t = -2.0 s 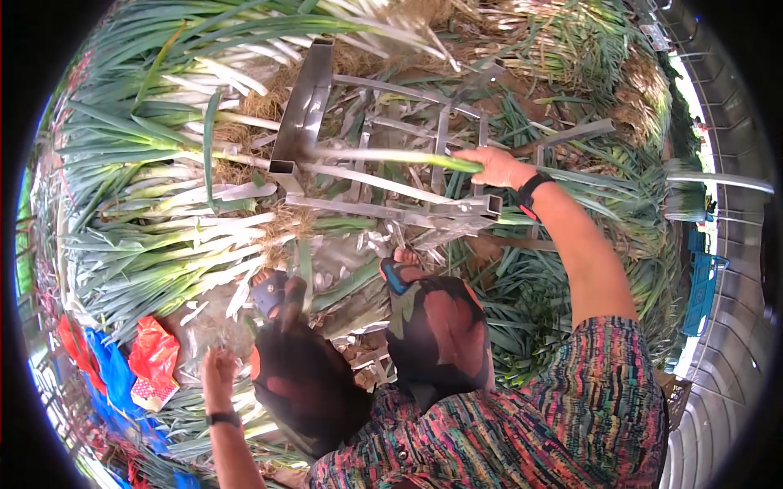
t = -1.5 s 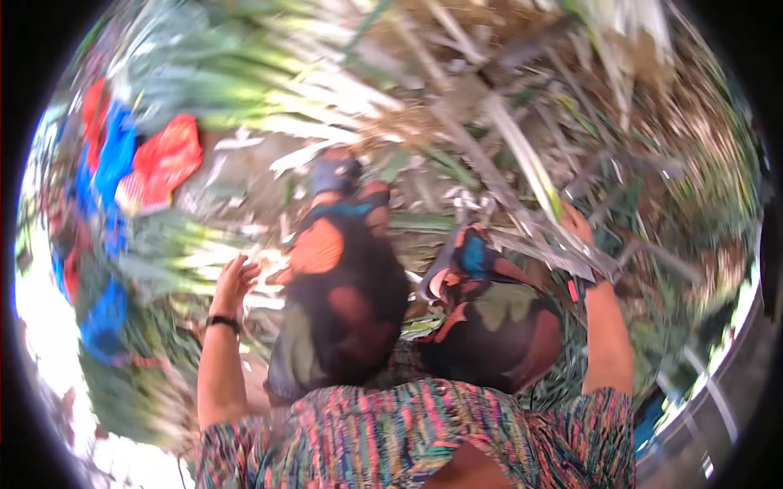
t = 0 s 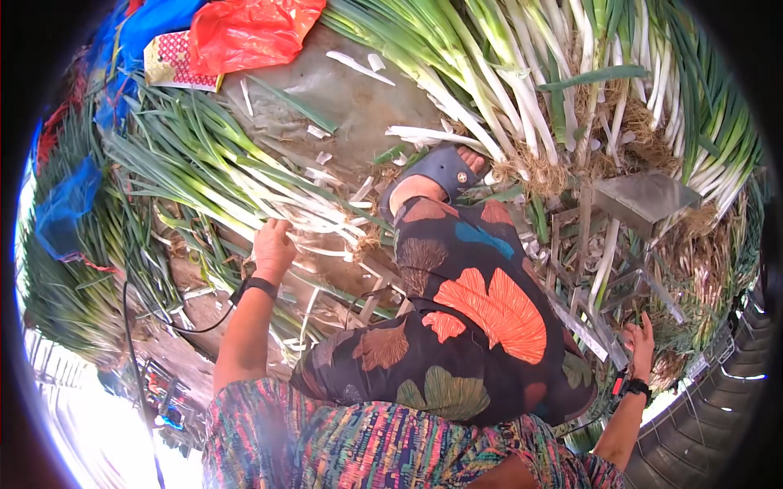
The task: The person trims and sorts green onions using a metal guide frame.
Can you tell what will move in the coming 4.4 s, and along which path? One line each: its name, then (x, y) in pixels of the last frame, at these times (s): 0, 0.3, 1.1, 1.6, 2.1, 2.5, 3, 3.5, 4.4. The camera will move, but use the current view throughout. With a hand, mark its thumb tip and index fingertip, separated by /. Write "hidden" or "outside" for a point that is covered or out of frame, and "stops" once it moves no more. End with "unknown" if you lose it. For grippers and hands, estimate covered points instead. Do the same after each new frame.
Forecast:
bunch of green onions: hidden hidden hidden hidden (501, 58) (501, 58) (479, 63) (481, 49) hidden
left hand: (287, 237)/(291, 222) (293, 204)/(301, 186) (301, 193)/(305, 172) (325, 171)/(321, 165) (519, 86)/(539, 79) (509, 72)/(531, 65) (491, 86)/(499, 76) (470, 68)/(492, 66) unknown
right hand: (637, 325)/(644, 312) (639, 324)/(646, 313) (636, 329)/(637, 319) (633, 333)/(630, 325) stops

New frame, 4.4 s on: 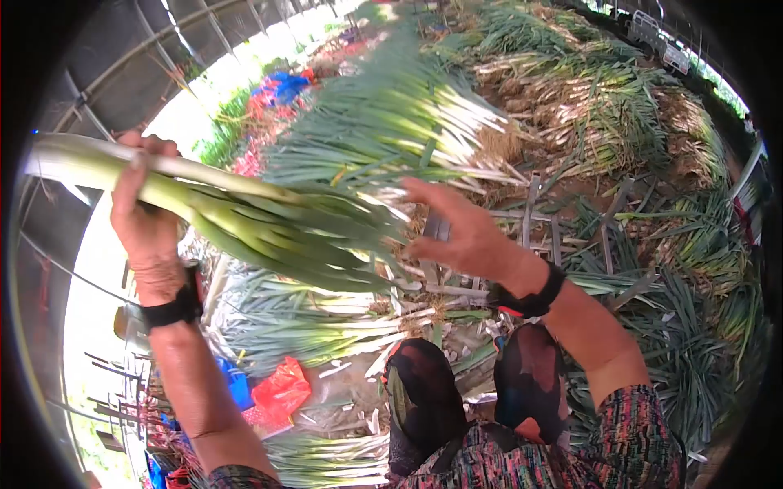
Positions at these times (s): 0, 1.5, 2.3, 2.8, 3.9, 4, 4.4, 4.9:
bunch of green onions: (171, 186) (549, 187) (522, 225) (534, 199) (540, 222) (536, 227) (528, 215) (459, 271)
left hand: (140, 159)/(146, 136) (458, 306)/(459, 299) (484, 261)/(483, 253) (477, 249)/(478, 243) (500, 255)/(503, 248) (501, 254)/(504, 246) (514, 220)/(517, 209) (451, 268)/(446, 265)
right hand: (412, 255)/(412, 182) (579, 197)/(553, 178) (528, 234)/(526, 223) (544, 209)/(540, 200) (550, 227)/(544, 221) (547, 233)/(542, 228) (548, 224)/(545, 216) (514, 285)/(501, 264)

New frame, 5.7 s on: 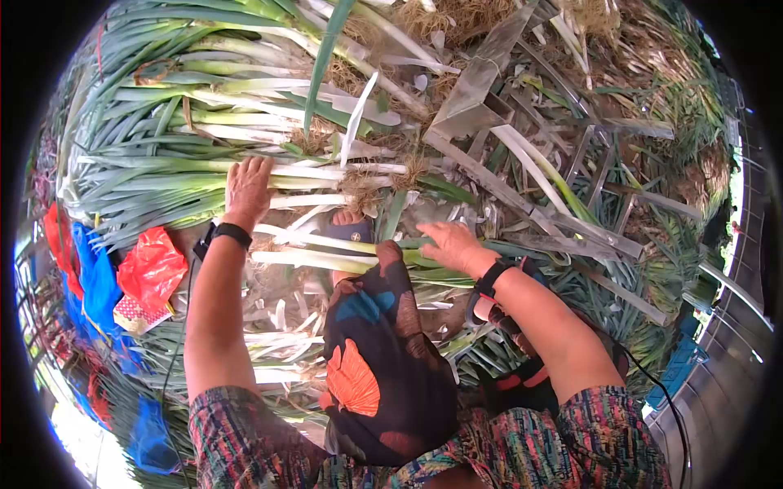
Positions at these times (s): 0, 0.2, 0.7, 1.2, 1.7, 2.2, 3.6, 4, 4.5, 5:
handful of green onions: (226, 183) (232, 193) (242, 200) (243, 241) (251, 239) (248, 234) (253, 231) (241, 215) (243, 233) (236, 241)
left hand: (269, 183)/(268, 164) (258, 209)/(260, 197) (279, 208)/(282, 192) (283, 280)/(284, 268) (290, 265)/(292, 252) (287, 271)/(290, 256) (275, 257)/(281, 238) (267, 212)/(272, 196) (274, 245)/(276, 232) (277, 247)/(277, 231)
right hand: (422, 251)/(420, 228) (423, 247)/(420, 228) (424, 254)/(421, 241) (386, 247)/(381, 238) (355, 211)/(351, 201) (358, 185)/(359, 180) (381, 229)/(375, 219) (395, 203)/(386, 188) (353, 233)/(342, 219) (392, 208)/(385, 192)

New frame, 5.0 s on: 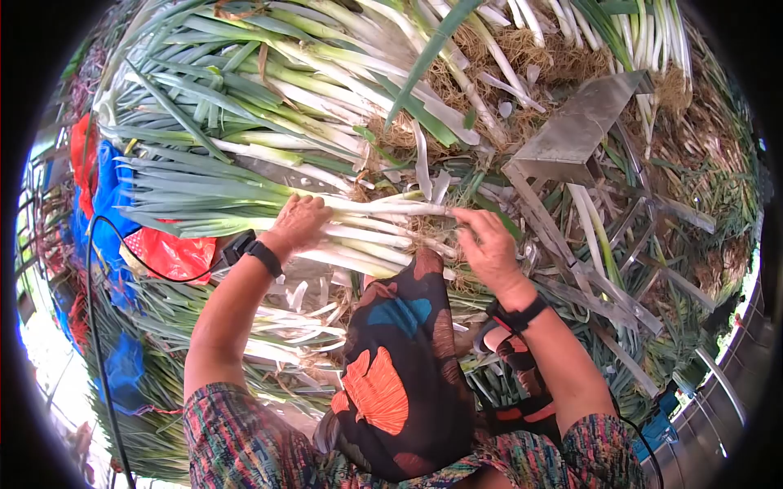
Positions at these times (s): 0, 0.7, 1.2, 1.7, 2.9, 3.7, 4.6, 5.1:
handful of green onions: (275, 210) (291, 205) stops
green onion with straight white stalk: (300, 199) (361, 167) (752, 284) hidden (601, 236) stops
thick green onion with blemished stalk: (431, 37) (431, 37) (431, 37) (431, 37) (431, 37) (431, 37) (431, 37) (409, 15)
left hand: (322, 230)/(327, 214) (420, 153)/(447, 110) (710, 328)/(759, 277) (561, 260)/(573, 248) (584, 217)/(594, 185) (575, 255)/(586, 229) (402, 240)/(418, 219) (423, 6)/(386, 12)
right hand: (463, 230)/(460, 213) (472, 140)/(436, 124) unknown

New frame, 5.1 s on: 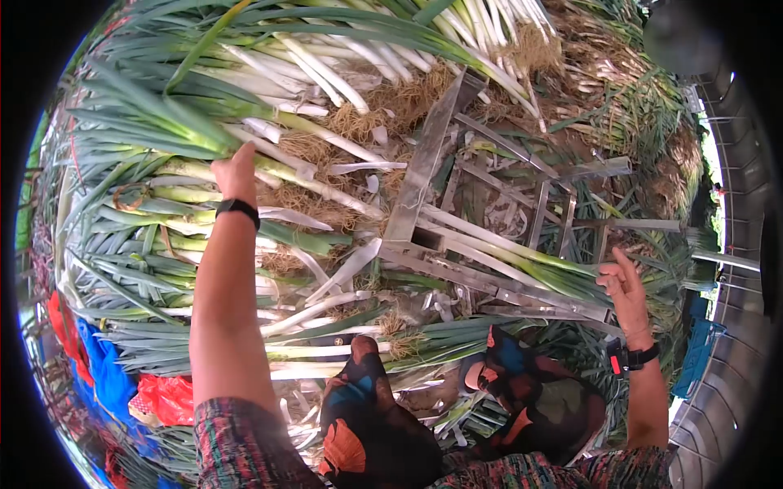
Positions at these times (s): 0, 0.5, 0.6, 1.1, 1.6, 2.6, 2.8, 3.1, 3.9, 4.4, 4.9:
thick green onion with blemished stalk: (245, 155) (167, 226) (124, 234) hidden (664, 453) (539, 239) (539, 241) (543, 240) (520, 244) (529, 250) (520, 240)
left hand: (251, 141)/(231, 157) (132, 233)/(132, 203) (85, 244)/(84, 209) (708, 413)/(739, 374) (644, 422)/(672, 415) (494, 207)/(510, 199) (509, 258)/(517, 233) (477, 219)/(474, 206) (469, 219)/(461, 217) (478, 269)/(485, 241) (259, 303)/(254, 291)
right hand: (610, 277)/(615, 249) (622, 301)/(626, 266) (630, 322)/(636, 285) unknown

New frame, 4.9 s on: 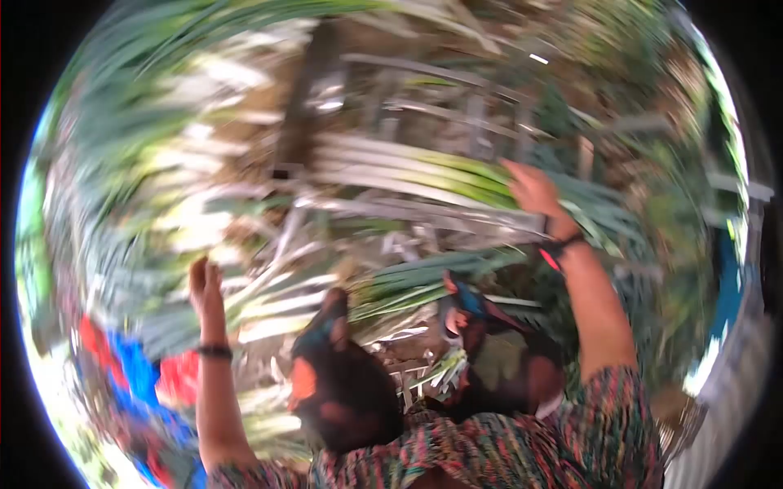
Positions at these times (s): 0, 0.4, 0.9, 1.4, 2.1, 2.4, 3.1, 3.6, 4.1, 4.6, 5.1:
thick green onion with long white stalk: hidden hidden hidden hidden (122, 285) (122, 285) (154, 324) (139, 278) (184, 200) (280, 123) (324, 286)
loose green onion leaf: hidden (234, 205) (229, 201) (262, 334) hidden hidden hidden hidden hidden hidden hidden
left hand: (210, 266)/(208, 258) (190, 244)/(187, 236) (190, 221)/(187, 193) (247, 369)/(246, 361) (311, 423)/(310, 422) (197, 259)/(185, 247) (216, 316)/(211, 306) (212, 244)/(200, 233) (235, 231)/(218, 213) (324, 301)/(302, 243) (201, 307)/(196, 300)
right hand: (511, 182)/(503, 160) (590, 183)/(587, 163) (492, 209)/(487, 181) (480, 208)/(473, 189) (373, 226)/(373, 209) (367, 226)/(367, 210) (370, 244)/(370, 230) (264, 273)/(266, 244) (237, 130)/(243, 120) (226, 175)/(238, 124) (374, 285)/(337, 265)

